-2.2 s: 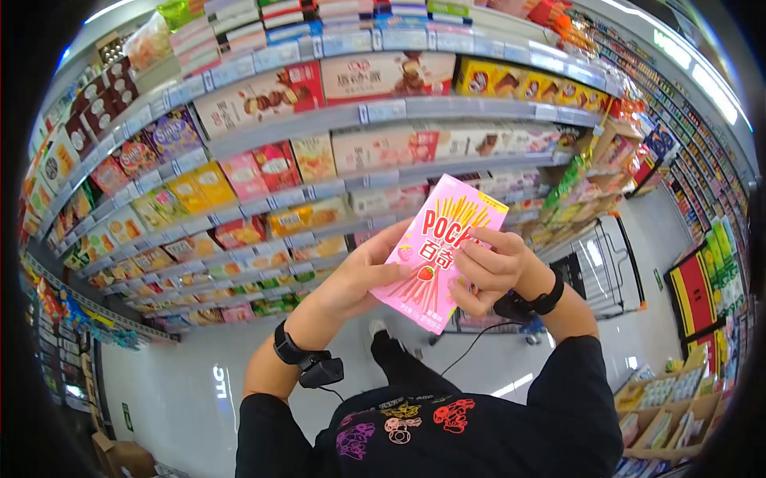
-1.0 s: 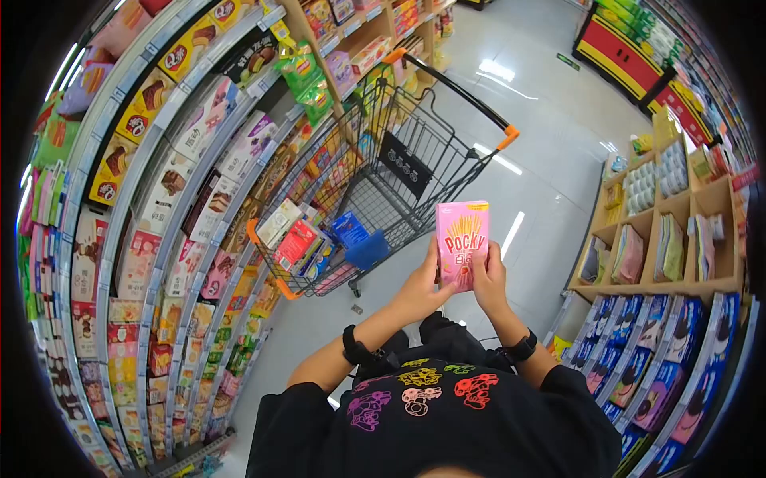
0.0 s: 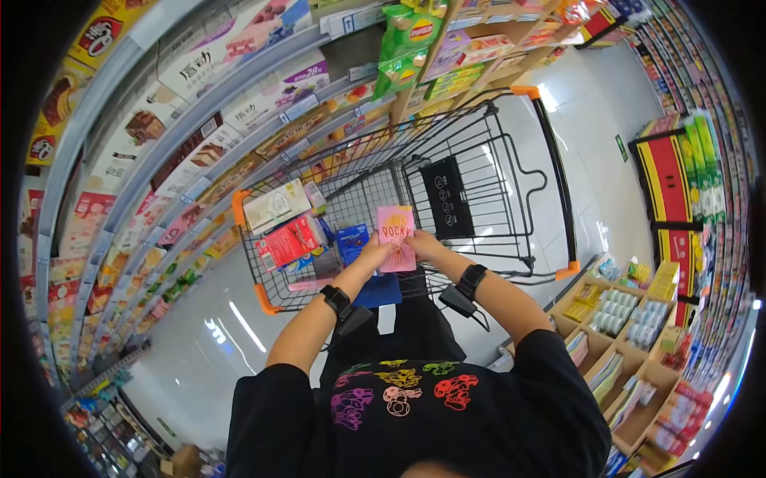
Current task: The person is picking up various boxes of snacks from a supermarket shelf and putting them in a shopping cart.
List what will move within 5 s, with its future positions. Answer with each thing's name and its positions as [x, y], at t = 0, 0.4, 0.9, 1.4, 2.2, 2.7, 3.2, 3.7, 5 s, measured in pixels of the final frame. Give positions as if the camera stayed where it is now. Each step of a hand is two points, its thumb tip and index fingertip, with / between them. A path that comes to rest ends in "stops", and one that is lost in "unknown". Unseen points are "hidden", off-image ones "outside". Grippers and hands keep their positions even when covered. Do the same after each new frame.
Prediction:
left hand: [393, 243]/[392, 230] [402, 221]/[407, 223] [408, 231]/[404, 231] [409, 220]/[398, 224] [324, 360]/[306, 343] [165, 395]/[166, 375] unknown
right hand: [403, 239]/[402, 239] [412, 223]/[408, 227] [414, 230]/[411, 233] [418, 225]/[410, 231] [397, 320]/[393, 312] [232, 365]/[226, 351] [88, 394]/[78, 377] unknown

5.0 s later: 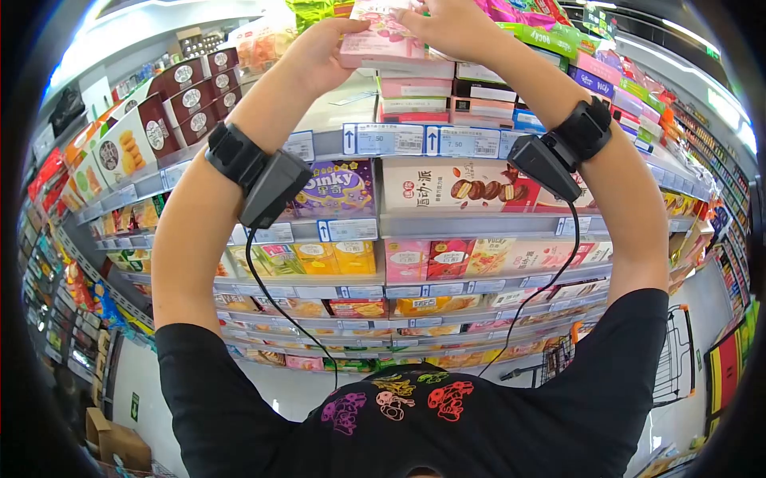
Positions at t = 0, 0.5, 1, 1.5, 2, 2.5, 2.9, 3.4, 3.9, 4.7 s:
pale pink floral Pejoy box: [384, 30] [312, 90] [411, 317] [608, 474] outside [662, 410] [648, 381] [623, 380] [603, 400] [637, 398]
left hand: [366, 19]/[371, 18] [296, 119]/[291, 79] [383, 345]/[369, 284] [611, 469]/[624, 434] [649, 474]/[649, 463] [671, 399]/[667, 389] [653, 378]/[646, 367] [635, 371]/[622, 368] [614, 390]/[606, 384] [632, 383]/[628, 381]
right hand: [398, 20]/[411, 7] [341, 67]/[364, 46] [421, 339]/[444, 294] [630, 470]/[641, 444] outside [674, 406]/[670, 402] [660, 375]/[659, 369] [628, 376]/[625, 373] [608, 396]/[605, 396] [638, 388]/[633, 388]

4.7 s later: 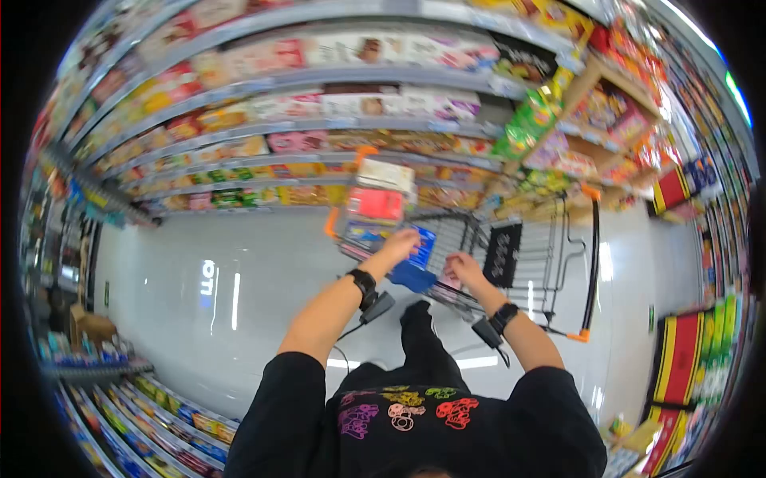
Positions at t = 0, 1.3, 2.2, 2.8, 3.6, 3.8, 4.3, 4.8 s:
pink Pretz box: outside outside outside outside [142, 111] [123, 186] [148, 258] [330, 241]
left hand: [416, 237]/[418, 235] [131, 37]/[131, 36] outside outside [139, 148]/[132, 121] [124, 180]/[121, 153] [147, 256]/[162, 226] [320, 242]/[329, 209]
right hand: [449, 260]/[445, 258] [170, 1]/outside outside outside [152, 138]/[158, 115] [138, 181]/[132, 157] [175, 255]/[154, 218] [353, 258]/[375, 229]

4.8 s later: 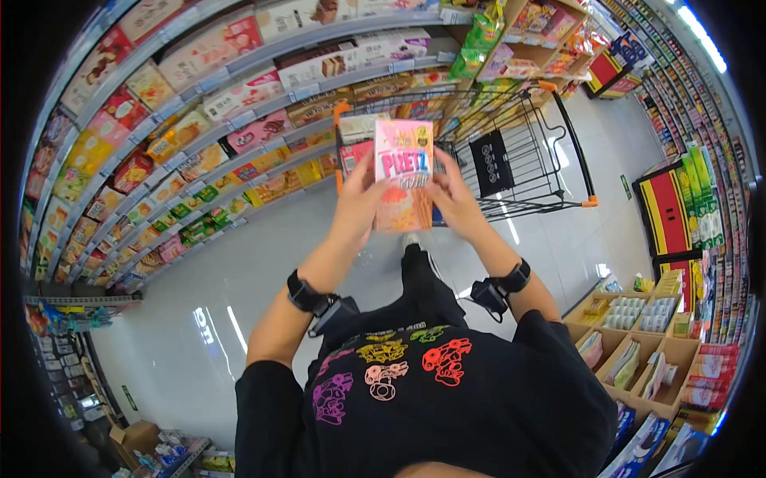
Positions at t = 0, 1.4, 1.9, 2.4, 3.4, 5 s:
pink Pretz box: [403, 174] [439, 187] stops
left hand: [391, 181]/[379, 150] [435, 177]/[441, 188] [441, 157]/[445, 168] [307, 153]/[323, 153] [63, 108]/[60, 104] unknown
right hand: [429, 184]/[434, 152] [452, 169]/[445, 174] [448, 164]/[442, 172] [390, 143]/[382, 146] unknown

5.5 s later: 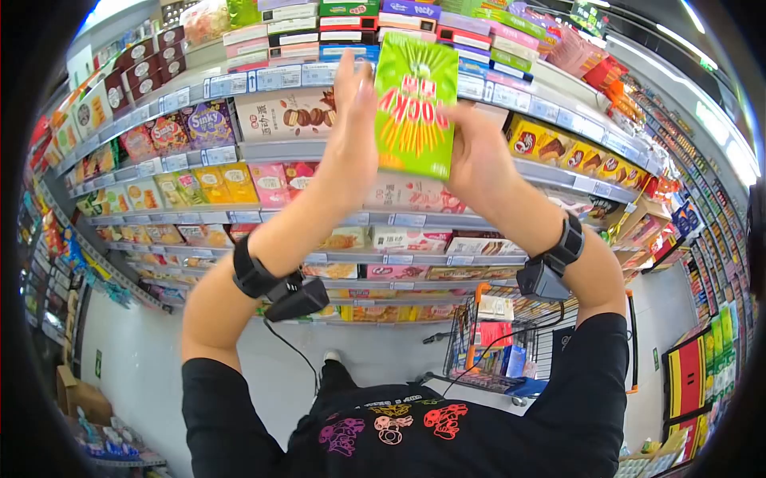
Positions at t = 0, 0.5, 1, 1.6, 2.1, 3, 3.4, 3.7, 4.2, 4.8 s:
lime green Pocky box: [415, 108] [494, 459] outside [622, 459] [618, 417] [544, 362] [533, 364] [530, 364] [557, 347] hidden
left hand: [367, 81]/[352, 52] [434, 437]/[461, 394] outside [612, 464]/[614, 446] [609, 424]/[609, 408] [549, 355]/[542, 356] [530, 362]/[519, 363] [528, 365]/[518, 369] [566, 357]/[559, 357] [493, 423]/[491, 418]
right hand: [449, 102]/[419, 96] [502, 430]/[503, 440] outside/[530, 466] [610, 464]/[623, 444] [612, 421]/[619, 407] [539, 367]/[536, 364] [537, 363]/[530, 364] [538, 365]/[530, 369] [567, 357]/[561, 361] [497, 414]/[489, 413]

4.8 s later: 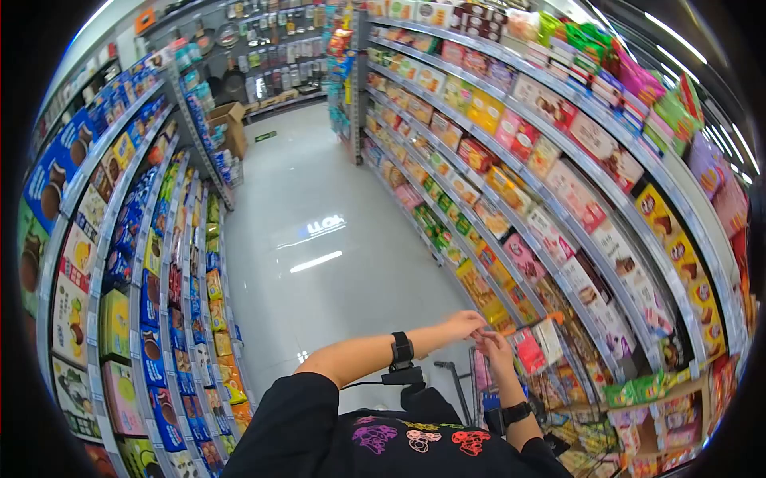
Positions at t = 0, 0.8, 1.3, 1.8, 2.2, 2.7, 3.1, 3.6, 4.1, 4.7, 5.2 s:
purple Pocky box: [607, 79] [607, 79] [607, 79] [606, 77] [602, 75] [606, 79] [598, 90] [573, 151] [456, 239] [538, 344] [569, 446]
left hand: [484, 323]/[485, 326] [547, 156]/[550, 147] [592, 78]/[590, 67] [599, 84]/[596, 74] [590, 64]/[597, 72] [595, 66]/[600, 74] [585, 93]/[586, 87] [550, 157]/[554, 136] [467, 208]/[479, 198] [513, 333]/[532, 323] [553, 441]/[565, 429]
right hand: [488, 339]/[484, 335] [581, 192]/[580, 188] [620, 97]/[628, 92] [613, 80]/[624, 88] [618, 81]/[618, 85] [618, 78]/[616, 81] [604, 109]/[613, 107] [571, 177]/[590, 167] [484, 270]/[484, 259] [528, 380]/[525, 375] [552, 472]/[551, 468]

